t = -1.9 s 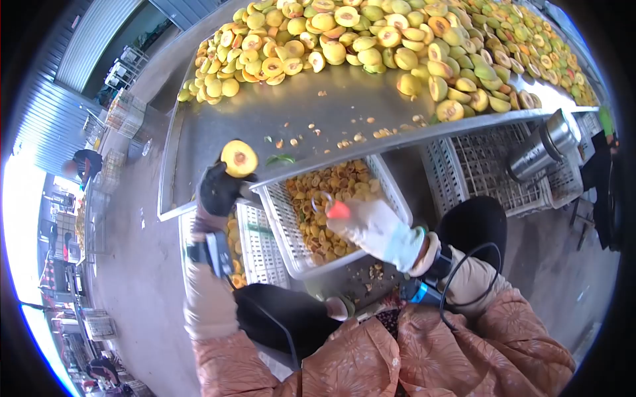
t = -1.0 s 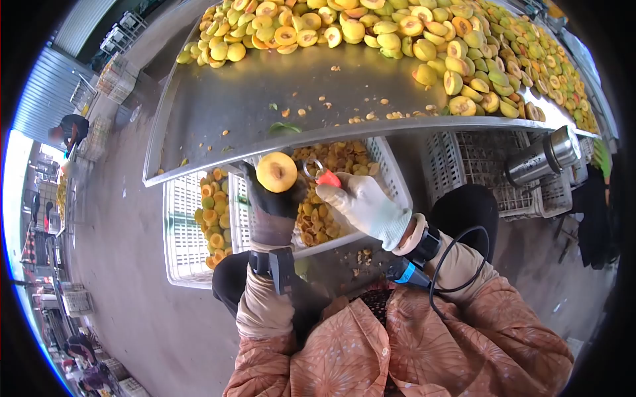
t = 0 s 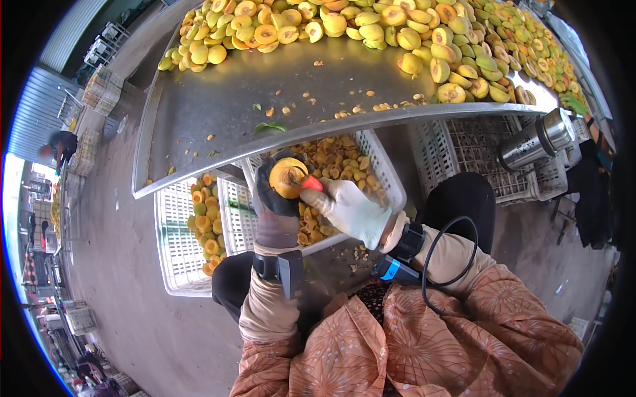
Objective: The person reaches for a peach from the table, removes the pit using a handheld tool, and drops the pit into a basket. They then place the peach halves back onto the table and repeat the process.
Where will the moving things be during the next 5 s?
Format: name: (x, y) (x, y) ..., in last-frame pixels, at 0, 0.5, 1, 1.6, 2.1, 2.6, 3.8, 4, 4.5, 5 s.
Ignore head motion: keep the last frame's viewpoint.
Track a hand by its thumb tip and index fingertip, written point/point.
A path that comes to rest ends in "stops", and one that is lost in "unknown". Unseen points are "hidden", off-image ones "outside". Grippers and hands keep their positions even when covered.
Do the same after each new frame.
red-handled pitting tool: (310, 183) (311, 192) (313, 195) (315, 211) (354, 172) (375, 117) (315, 185) (314, 185) (315, 208) (340, 177)
yellow peach half: (288, 177) (295, 179) (301, 178) (305, 183) hidden hidden hidden hidden hidden hidden
left hand: (301, 178)/(276, 152) (288, 172)/(288, 157) (257, 165)/(286, 154) (258, 167)/(292, 157) (166, 198)/(180, 164) (268, 44)/(263, 48) (255, 160)/(283, 148) (258, 158)/(282, 151) (252, 146)/(285, 149) (200, 86)/(187, 77)
right hand: (303, 194)/(309, 193) (302, 200)/(316, 210) (306, 204)/(322, 219) (320, 201)/(330, 239) (358, 188)/(376, 181) (370, 123)/(377, 122) (308, 191)/(317, 193) (306, 191)/(312, 195) (320, 198)/(326, 229) (341, 189)/(354, 182)

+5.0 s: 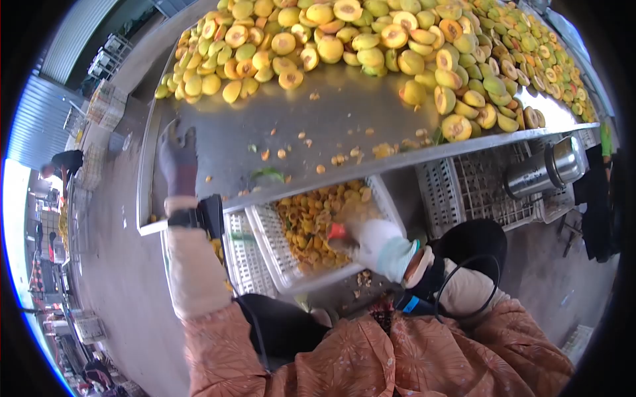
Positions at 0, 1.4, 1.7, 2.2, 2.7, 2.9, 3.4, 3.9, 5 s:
red-handled pitting tool: (336, 231) (322, 243) (320, 239) (309, 251) (309, 255) (309, 267) (336, 239) (337, 223) (315, 250)
yellow peach half: hidden (298, 228) (301, 230) (294, 233) (296, 233) (298, 244) hidden hidden hidden
yellow peach half: (233, 91) (233, 91) (233, 91) (233, 91) (233, 91) (233, 91) (233, 91) (267, 103) (295, 255)
left hand: (192, 131)/(178, 121) (243, 221)/(282, 197) (253, 224)/(293, 202) (258, 219)/(290, 212) (251, 215)/(278, 203) (248, 227)/(281, 213) (172, 194)/(186, 166) (267, 109)/(253, 96) (248, 229)/(281, 215)
right hand: (336, 246)/(350, 234) (316, 256)/(320, 248) (311, 249)/(319, 245) (303, 262)/(315, 271) (306, 261)/(322, 284) (311, 258)/(324, 285) (333, 251)/(352, 247) (334, 234)/(353, 229) (307, 262)/(318, 253)

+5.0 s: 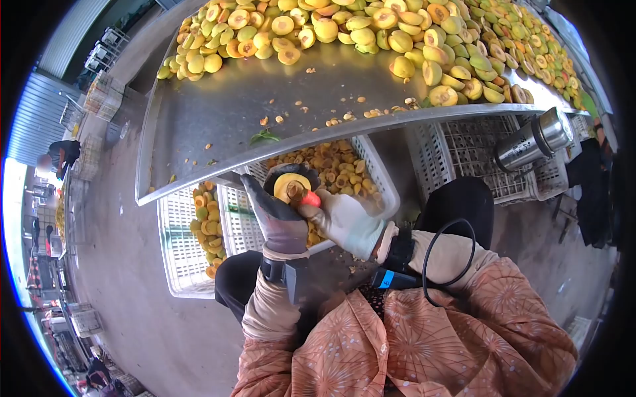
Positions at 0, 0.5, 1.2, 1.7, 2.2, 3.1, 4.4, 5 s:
red-handled pitting tool: (310, 198) (304, 197) (301, 199) (302, 209) (313, 211) (340, 170) (308, 197) (299, 207)
yellow peach half: (291, 188) (287, 186) (285, 187) (291, 194) (209, 197) hidden hidden hidden
yellow peach half: (289, 55) (289, 55) (289, 55) (289, 55) (289, 55) (297, 71) (290, 186) (282, 194)
left hand: (246, 177)/(278, 165) (246, 174)/(281, 171) (251, 177)/(281, 172) (255, 167)/(290, 176) (192, 209)/(208, 183) (295, 76)/(290, 75) (257, 178)/(291, 169) (243, 187)/(287, 180)
right hand: (302, 206)/(313, 205) (297, 203)/(308, 205) (296, 205)/(301, 217) (305, 207)/(323, 239) (314, 225)/(335, 231) (336, 181)/(351, 179) (300, 202)/(306, 202) (295, 211)/(304, 230)

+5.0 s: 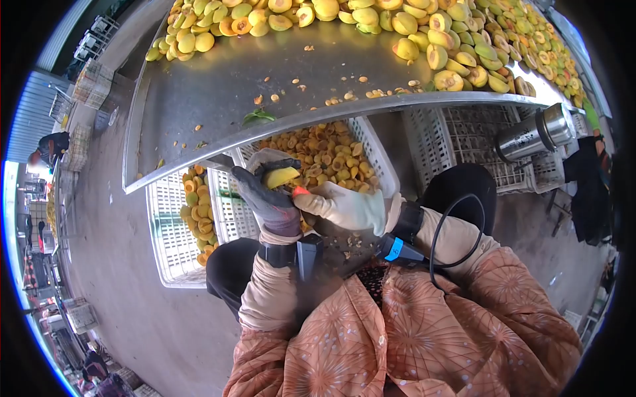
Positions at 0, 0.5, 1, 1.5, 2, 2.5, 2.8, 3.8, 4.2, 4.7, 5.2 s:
red-handled pitting tool: (299, 192) (304, 201) (317, 204) (332, 131) (349, 108) (322, 155) (303, 161) (297, 176) (292, 174) (292, 192) (332, 191)
yellow peach half: (281, 178) (285, 190) (279, 184) hidden hidden hidden hidden hidden hidden hidden hidden
yellow peach half: (280, 22) (280, 22) (280, 22) (280, 22) (265, 21) (269, 141) (275, 153) (283, 162) (280, 159) (281, 164) (168, 195)
left hand: (237, 170)/(286, 162) (238, 174)/(288, 168) (257, 162)/(283, 151) (222, 46)/(206, 41) (291, 33)/(280, 25) (262, 130)/(269, 117) (282, 151)/(273, 130) (245, 142)/(283, 144) (236, 151)/(265, 136) (260, 158)/(267, 150) (160, 201)/(171, 160)
right hand: (297, 197)/(304, 217) (300, 213)/(310, 222) (320, 216)/(345, 222) (343, 143)/(343, 123) (351, 122)/(356, 104) (322, 162)/(326, 162) (300, 173)/(307, 170) (289, 187)/(301, 192) (284, 180)/(289, 182) (293, 186)/(312, 216) (345, 194)/(349, 188)

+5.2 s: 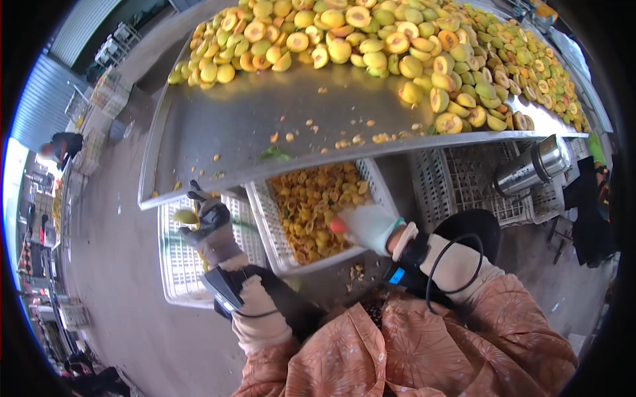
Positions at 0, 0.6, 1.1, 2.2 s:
red-handled pitting tool: (338, 226) (355, 178) (348, 187) (318, 210)
yellow peach half: hidden hidden (286, 142) (302, 201)
left hand: (178, 221)/(192, 185) (294, 58)/(282, 61) (294, 154)/(293, 134) (306, 203)/(273, 182)
right hand: (349, 229)/(354, 224) (361, 185)/(372, 181) (351, 202)/(364, 190) (316, 223)/(327, 213)

